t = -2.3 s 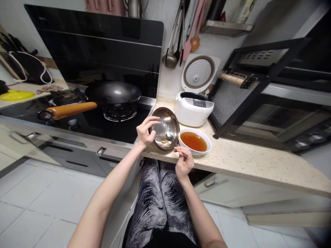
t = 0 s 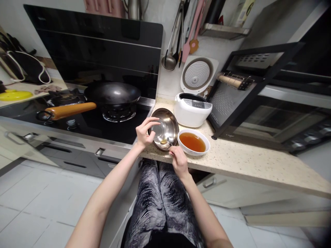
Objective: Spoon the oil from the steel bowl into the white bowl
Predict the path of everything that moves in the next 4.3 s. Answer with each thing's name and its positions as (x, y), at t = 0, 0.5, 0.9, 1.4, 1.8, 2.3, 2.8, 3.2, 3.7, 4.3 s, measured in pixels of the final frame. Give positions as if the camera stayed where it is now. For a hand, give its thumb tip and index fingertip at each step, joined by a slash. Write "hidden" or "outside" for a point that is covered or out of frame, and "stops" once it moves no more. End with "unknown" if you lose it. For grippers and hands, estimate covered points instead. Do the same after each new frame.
steel bowl: (164, 130) (166, 130) (165, 130) (164, 130) (165, 129) (165, 128) (168, 126) (171, 125) (170, 126) (167, 127)
metal spoon: (171, 145) (168, 148) (168, 149) (179, 144) (194, 143) (194, 141) (205, 141) (218, 139) (219, 141) (215, 143)
left hand: (153, 132)/(160, 126) (153, 132)/(161, 127) (153, 132)/(161, 127) (151, 131)/(159, 125) (152, 131)/(159, 125) (151, 131)/(157, 124) (145, 127)/(150, 121) (140, 126)/(144, 119) (138, 128)/(139, 116) (139, 131)/(138, 117)
right hand: (171, 152)/(166, 152) (171, 154)/(166, 154) (171, 155)/(166, 156) (186, 152)/(181, 152) (193, 152)/(190, 150) (188, 156)/(183, 155) (199, 156)/(195, 154) (215, 145)/(210, 145) (217, 140)/(212, 142) (213, 141)/(210, 142)

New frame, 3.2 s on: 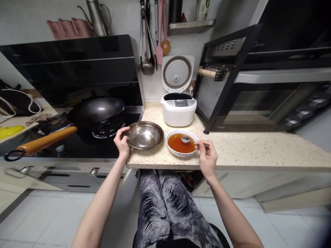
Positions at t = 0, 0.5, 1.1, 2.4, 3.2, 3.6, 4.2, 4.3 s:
steel bowl: (144, 136) (146, 136) (145, 137) (154, 129) stops
white bowl: (182, 143) (182, 143) (182, 143) (180, 143) (175, 146) (171, 148) (156, 148) (153, 148)
metal spoon: (192, 141) (195, 141) (194, 142) (158, 139) stops
left hand: (127, 138)/(130, 130) (126, 140)/(125, 129) (128, 142)/(124, 129) (139, 139)/(130, 132) (167, 152)/(163, 140) (163, 154)/(159, 144) (148, 154)/(144, 145) (145, 154)/(141, 143)
right hand: (201, 143)/(197, 144) (203, 137)/(200, 140) (201, 138)/(200, 139) (192, 144)/(191, 137) (187, 145)/(185, 139) (182, 146)/(181, 141) (168, 146)/(167, 141) (164, 145)/(164, 140)

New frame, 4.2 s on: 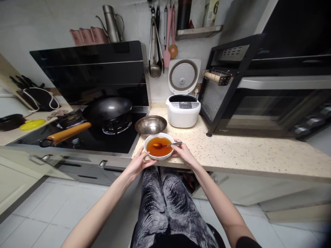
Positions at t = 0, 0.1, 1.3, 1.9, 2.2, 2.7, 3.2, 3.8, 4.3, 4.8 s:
steel bowl: (151, 125) (151, 125) (146, 107) (196, 138) (200, 146) (191, 143) stops
white bowl: (159, 147) (156, 146) (153, 143) (154, 140) stops
metal spoon: (169, 145) (169, 145) (169, 145) (169, 145) (169, 145) (169, 145) (169, 145) (169, 145) (169, 145) (163, 138)
left hand: (151, 152)/(148, 143) (149, 151)/(145, 141) (144, 147)/(142, 141) (148, 145)/(143, 139) (147, 145)/(142, 139) (150, 147)/(145, 136) (149, 147)/(147, 136) (149, 146)/(147, 137) (147, 145)/(149, 138) (143, 135)/(146, 132)
right hand: (170, 145)/(170, 140) (167, 144)/(167, 139) (159, 114)/(156, 115) (214, 143)/(216, 144) (217, 153)/(218, 155) (206, 150)/(205, 152) (202, 148)/(203, 152) (196, 132)/(195, 127) (197, 134)/(194, 131) (169, 132)/(170, 133)

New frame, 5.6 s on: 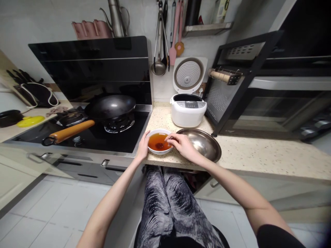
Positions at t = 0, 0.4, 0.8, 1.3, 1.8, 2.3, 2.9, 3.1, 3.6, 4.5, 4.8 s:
metal spoon: (165, 143) (166, 147) (168, 148) (168, 149) (168, 148) (168, 147) (170, 146) (172, 145) (174, 141) (195, 147) (194, 145)
left hand: (148, 135)/(150, 131) (150, 140)/(155, 140) stops
right hand: (168, 141)/(165, 143) (171, 147)/(167, 150) (173, 152)/(168, 152) (174, 155)/(168, 156) (175, 155)/(170, 155) (176, 151)/(172, 151) (179, 151)/(175, 152) (180, 150)/(176, 151) (184, 148)/(181, 148) (201, 154)/(196, 153) (199, 159)/(190, 156)

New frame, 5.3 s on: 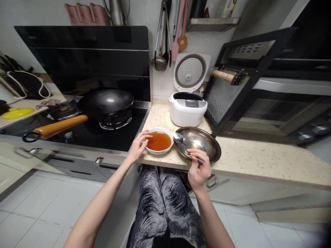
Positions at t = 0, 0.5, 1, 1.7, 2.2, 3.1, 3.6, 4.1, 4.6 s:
metal spoon: (185, 146) (166, 147) (166, 148) (173, 143) (191, 146) (190, 149) (176, 146) (168, 147) (167, 147)
right hand: (194, 156)/(190, 156) (173, 153)/(169, 154) (174, 152)/(170, 153) (184, 152)/(180, 151) (201, 155)/(197, 155) (193, 163)/(186, 160) (184, 157)/(180, 156) (171, 154)/(168, 154) (175, 153)/(171, 154)

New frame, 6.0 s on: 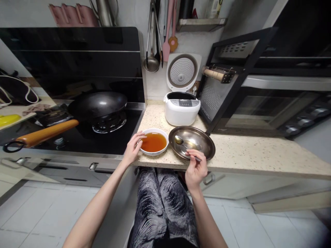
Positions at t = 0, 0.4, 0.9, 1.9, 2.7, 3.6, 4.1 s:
metal spoon: (185, 146) (184, 147) (182, 147) (162, 148) (159, 147) stops
right hand: (193, 156)/(190, 155) (190, 158)/(186, 157) (185, 161)/(178, 157) (166, 156)/(162, 157) (165, 153)/(161, 153) stops

